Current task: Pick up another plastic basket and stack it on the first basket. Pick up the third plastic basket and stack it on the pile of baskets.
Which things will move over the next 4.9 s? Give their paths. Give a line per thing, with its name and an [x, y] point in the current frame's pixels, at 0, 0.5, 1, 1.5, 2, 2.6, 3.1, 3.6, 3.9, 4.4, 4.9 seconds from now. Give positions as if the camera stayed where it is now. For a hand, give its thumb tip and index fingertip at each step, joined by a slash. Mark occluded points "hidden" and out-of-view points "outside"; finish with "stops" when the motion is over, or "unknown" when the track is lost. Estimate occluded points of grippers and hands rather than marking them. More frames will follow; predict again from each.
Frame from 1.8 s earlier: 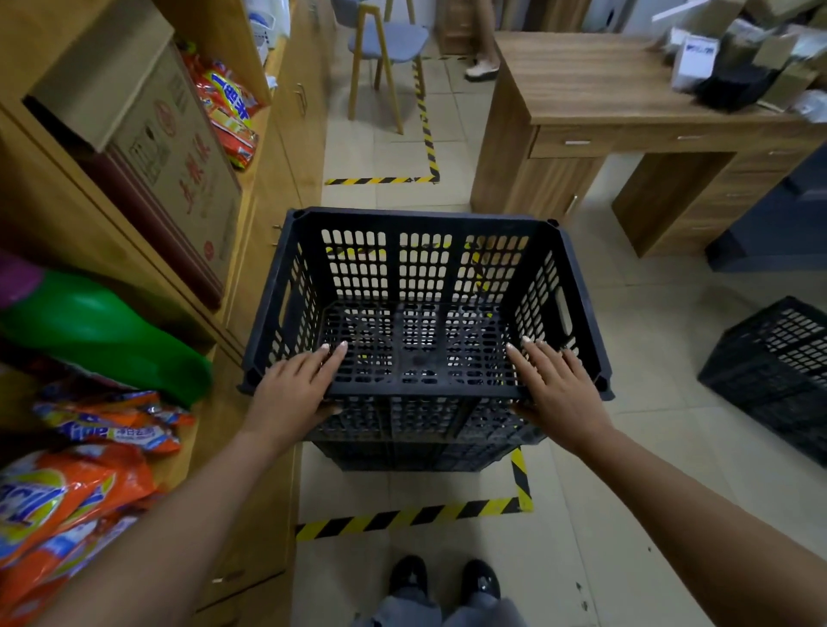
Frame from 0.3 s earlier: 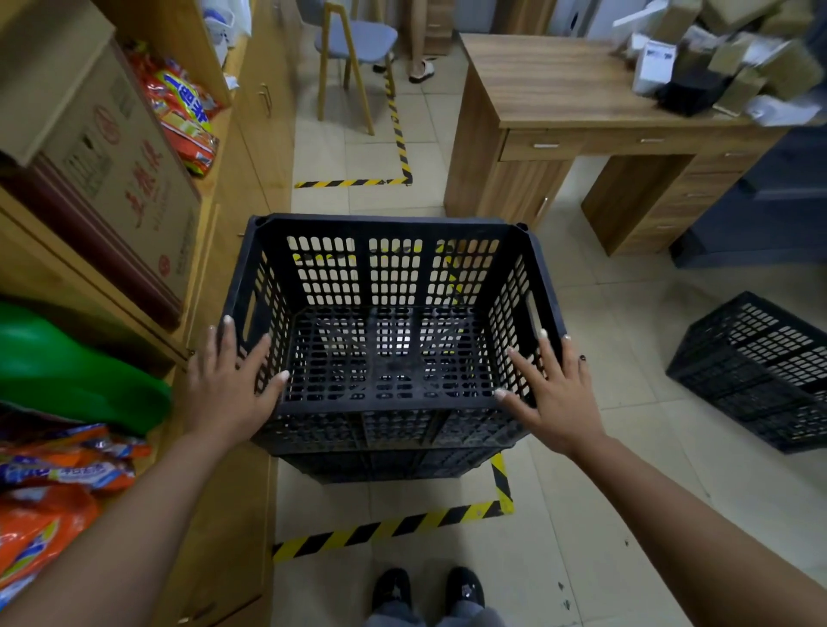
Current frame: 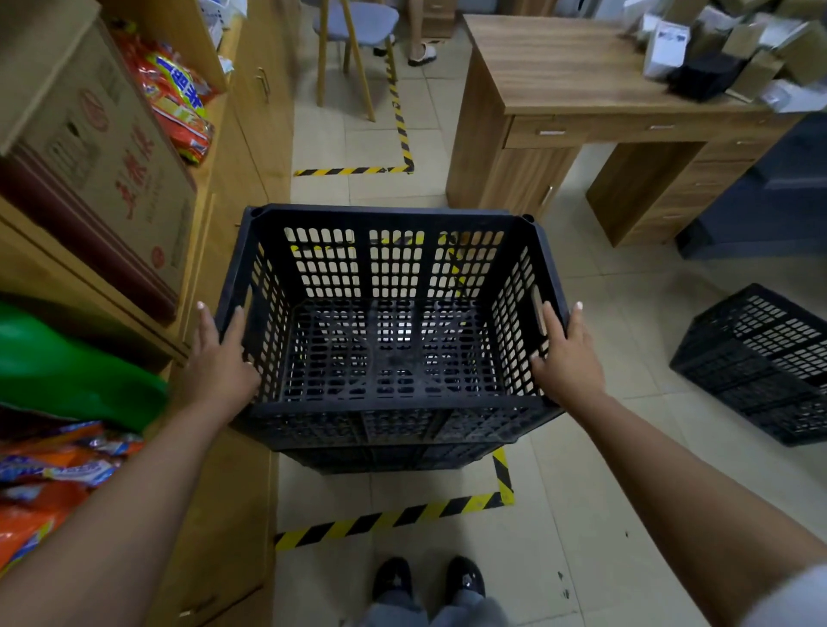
black plastic basket: [394, 326] [400, 327] [416, 332] [417, 330] [410, 331] [408, 329] [411, 329] [420, 316] [423, 314] [423, 319] [429, 333]
left hand: [252, 366]/[235, 305] [259, 377]/[248, 317] [269, 390]/[241, 327] [270, 387]/[240, 328] [273, 383]/[239, 330] [296, 360]/[235, 317] [308, 363]/[244, 318] [313, 354]/[253, 309] [318, 353]/[258, 307] [317, 354]/[258, 309] [388, 319]/[347, 266]
right hand: [539, 359]/[550, 305] [564, 356]/[558, 298] [575, 348]/[578, 290] [570, 345]/[577, 288] [569, 345]/[575, 291] [534, 334]/[570, 293] [548, 332]/[577, 289] [551, 330]/[580, 285] [554, 327]/[583, 282] [552, 330]/[583, 283] [598, 335]/[622, 284]

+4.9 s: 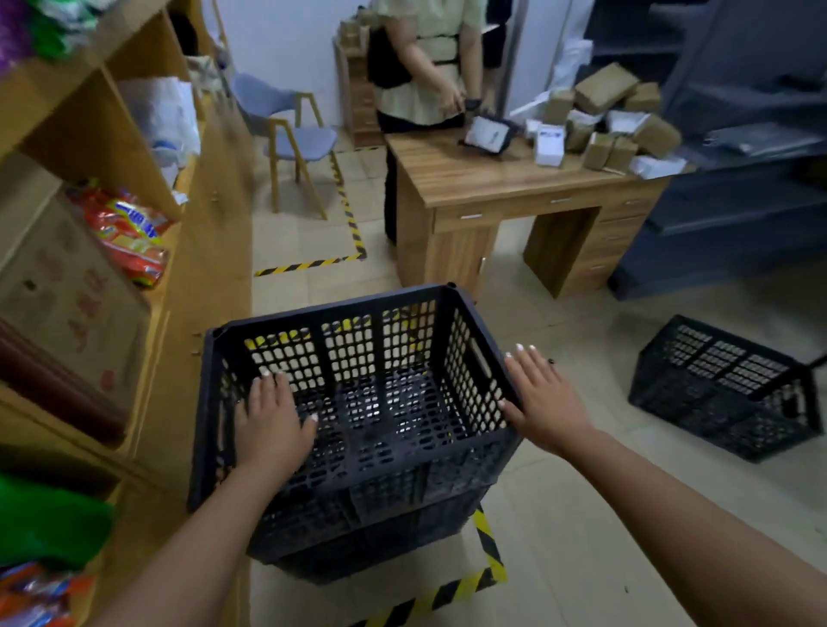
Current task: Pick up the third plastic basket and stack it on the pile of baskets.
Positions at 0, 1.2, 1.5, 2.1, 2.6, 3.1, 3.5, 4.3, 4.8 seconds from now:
black plastic basket: [726, 388] [726, 388] [726, 388] [726, 388] [726, 388] [719, 385] [713, 388] [785, 309] [791, 277]
left hand: [315, 408]/[275, 366] outside outside outside/[822, 250] [753, 316]/[741, 301] [686, 353]/[678, 332] [666, 351]/[672, 332] [723, 271]/[732, 243] [747, 253]/[748, 219]
right hand: [498, 393]/[510, 346] outside outside outside outside [803, 399]/[817, 380] [802, 409]/[808, 382] outside outside

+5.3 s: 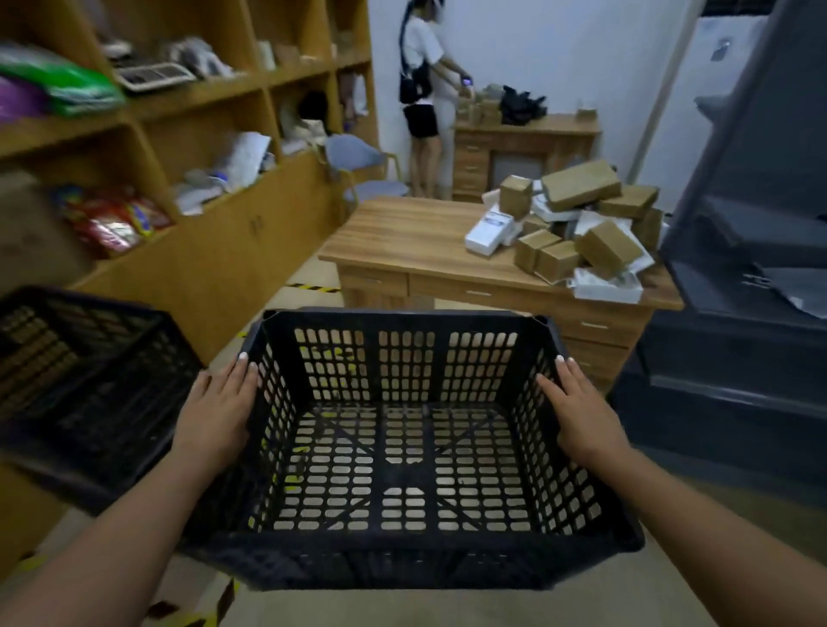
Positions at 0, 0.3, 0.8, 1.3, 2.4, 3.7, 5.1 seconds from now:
black plastic basket: [406, 450] [276, 438] [118, 404] [97, 329] [77, 325] outside outside
left hand: [246, 413]/[250, 355] [43, 416]/[41, 342] outside outside outside outside outside
right hand: [555, 419]/[540, 364] [425, 391]/[404, 329] [262, 322]/[236, 261] [218, 256]/[192, 212] [172, 273]/[161, 230] [16, 279]/[22, 226] outside

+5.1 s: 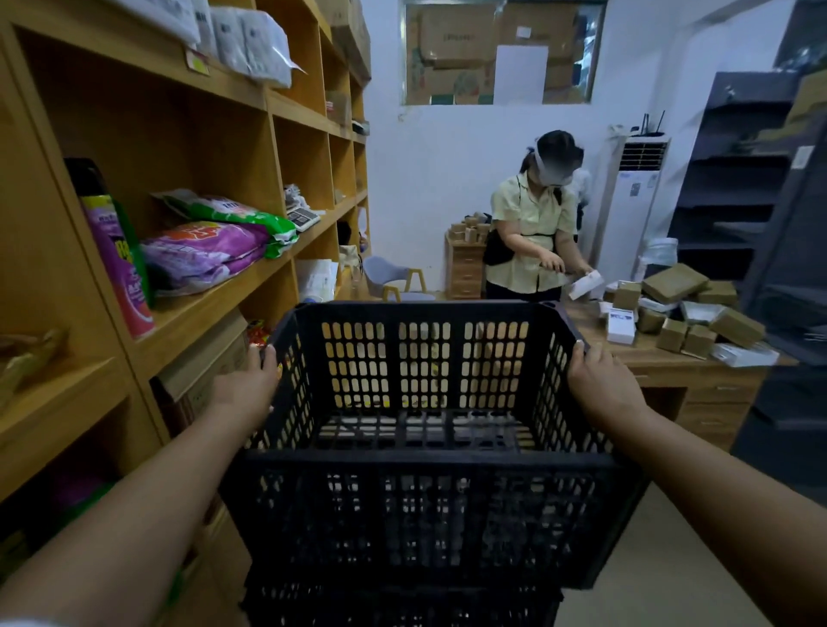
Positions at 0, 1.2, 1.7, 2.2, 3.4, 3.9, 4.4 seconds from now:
black plastic basket: [424, 440] [401, 449] [398, 452] [389, 460] [396, 465] [386, 459] [385, 456]
left hand: [268, 400]/[268, 341] [271, 408]/[262, 358] [286, 409]/[261, 381] [296, 416]/[279, 419] [312, 451]/[274, 471] [308, 445]/[261, 482] [312, 443]/[259, 485]
right hand: [587, 371]/[582, 334] [531, 406]/[538, 378] [518, 405]/[539, 388] [504, 418]/[518, 419] [496, 473]/[518, 458] [486, 473]/[529, 469] [486, 465]/[532, 464]

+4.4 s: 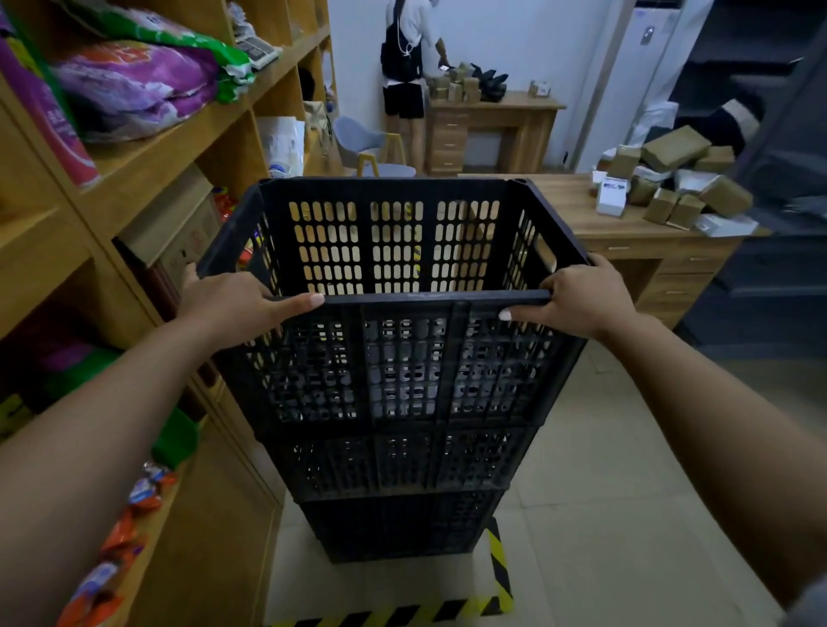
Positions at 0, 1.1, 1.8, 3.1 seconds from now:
black plastic basket: [398, 305] [402, 304] [403, 299] [399, 327]
left hand: [321, 292]/[266, 337] [322, 286]/[272, 331] [312, 282]/[271, 254] [347, 180]/[306, 233]
right hand: [503, 311]/[545, 311] [504, 310]/[536, 307] [515, 305]/[545, 250] [550, 292]/[570, 250]

